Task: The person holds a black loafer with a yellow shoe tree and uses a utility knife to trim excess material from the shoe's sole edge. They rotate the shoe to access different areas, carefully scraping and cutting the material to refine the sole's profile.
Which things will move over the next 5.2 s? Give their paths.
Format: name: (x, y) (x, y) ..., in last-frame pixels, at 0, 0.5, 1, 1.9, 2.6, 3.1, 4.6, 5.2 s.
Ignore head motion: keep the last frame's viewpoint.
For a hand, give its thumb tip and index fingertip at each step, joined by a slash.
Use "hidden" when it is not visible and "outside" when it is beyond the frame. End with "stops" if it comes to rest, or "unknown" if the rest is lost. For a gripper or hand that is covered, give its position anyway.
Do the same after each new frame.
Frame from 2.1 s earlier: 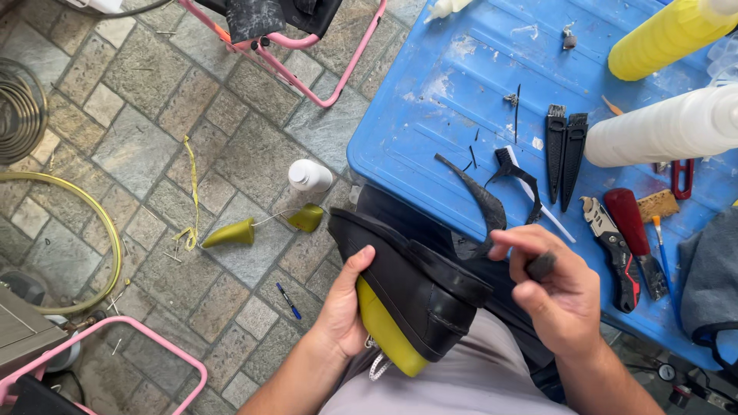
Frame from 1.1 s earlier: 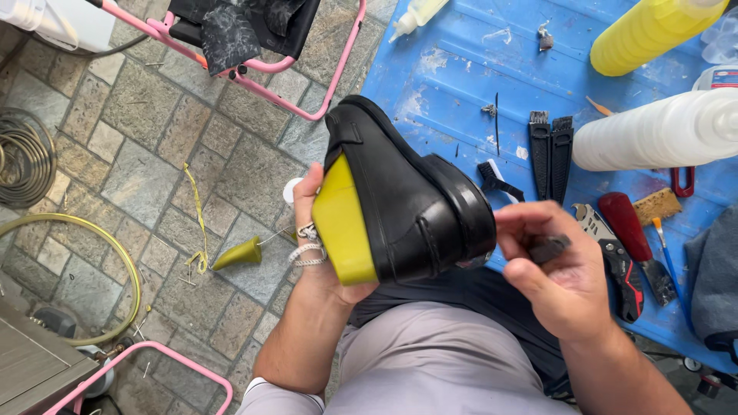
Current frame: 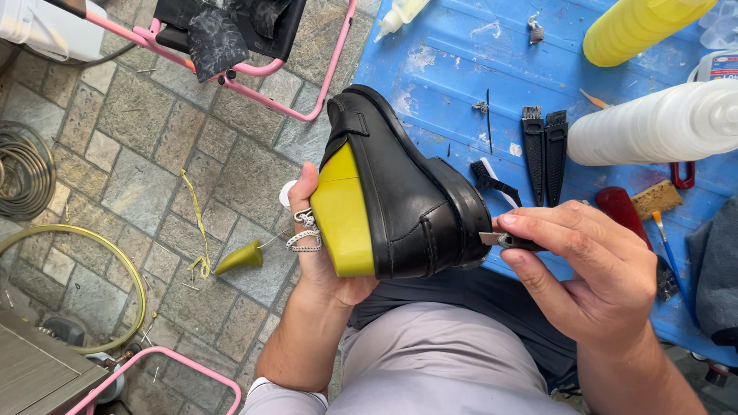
black loafer with yellow shoe tree: (392, 194) (399, 195) (401, 197) (402, 196) (402, 197) (402, 199) (406, 201) (407, 202)
left hand: (303, 166)/(376, 156) (310, 168)/(373, 156) (315, 172)/(380, 160) (314, 174)/(377, 159) (317, 176)/(379, 159) (315, 177)/(378, 160) (322, 182)/(386, 165) (323, 182)/(388, 167)

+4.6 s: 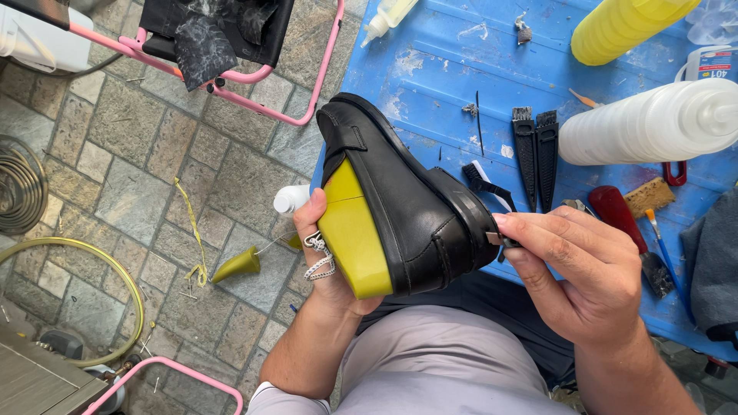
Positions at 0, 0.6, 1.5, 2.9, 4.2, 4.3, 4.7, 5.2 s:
slim dark-handled trimming knife: (509, 241) (508, 239) (510, 235) (508, 233) (501, 237) (500, 237) (500, 237) (485, 245)
left hand: (314, 191)/(377, 171) (315, 191)/(380, 173) (320, 193)/(386, 170) (334, 199)/(395, 177) (340, 209)/(401, 186) (340, 209)/(401, 186) (343, 212)/(404, 186) (341, 221)/(391, 188)
right hand: (502, 240)/(506, 213) (504, 240)/(507, 213) (508, 237)/(509, 210) (511, 241)/(505, 213) (508, 245)/(495, 217) (508, 244)/(495, 217) (507, 247)/(494, 219) (497, 251)/(481, 228)

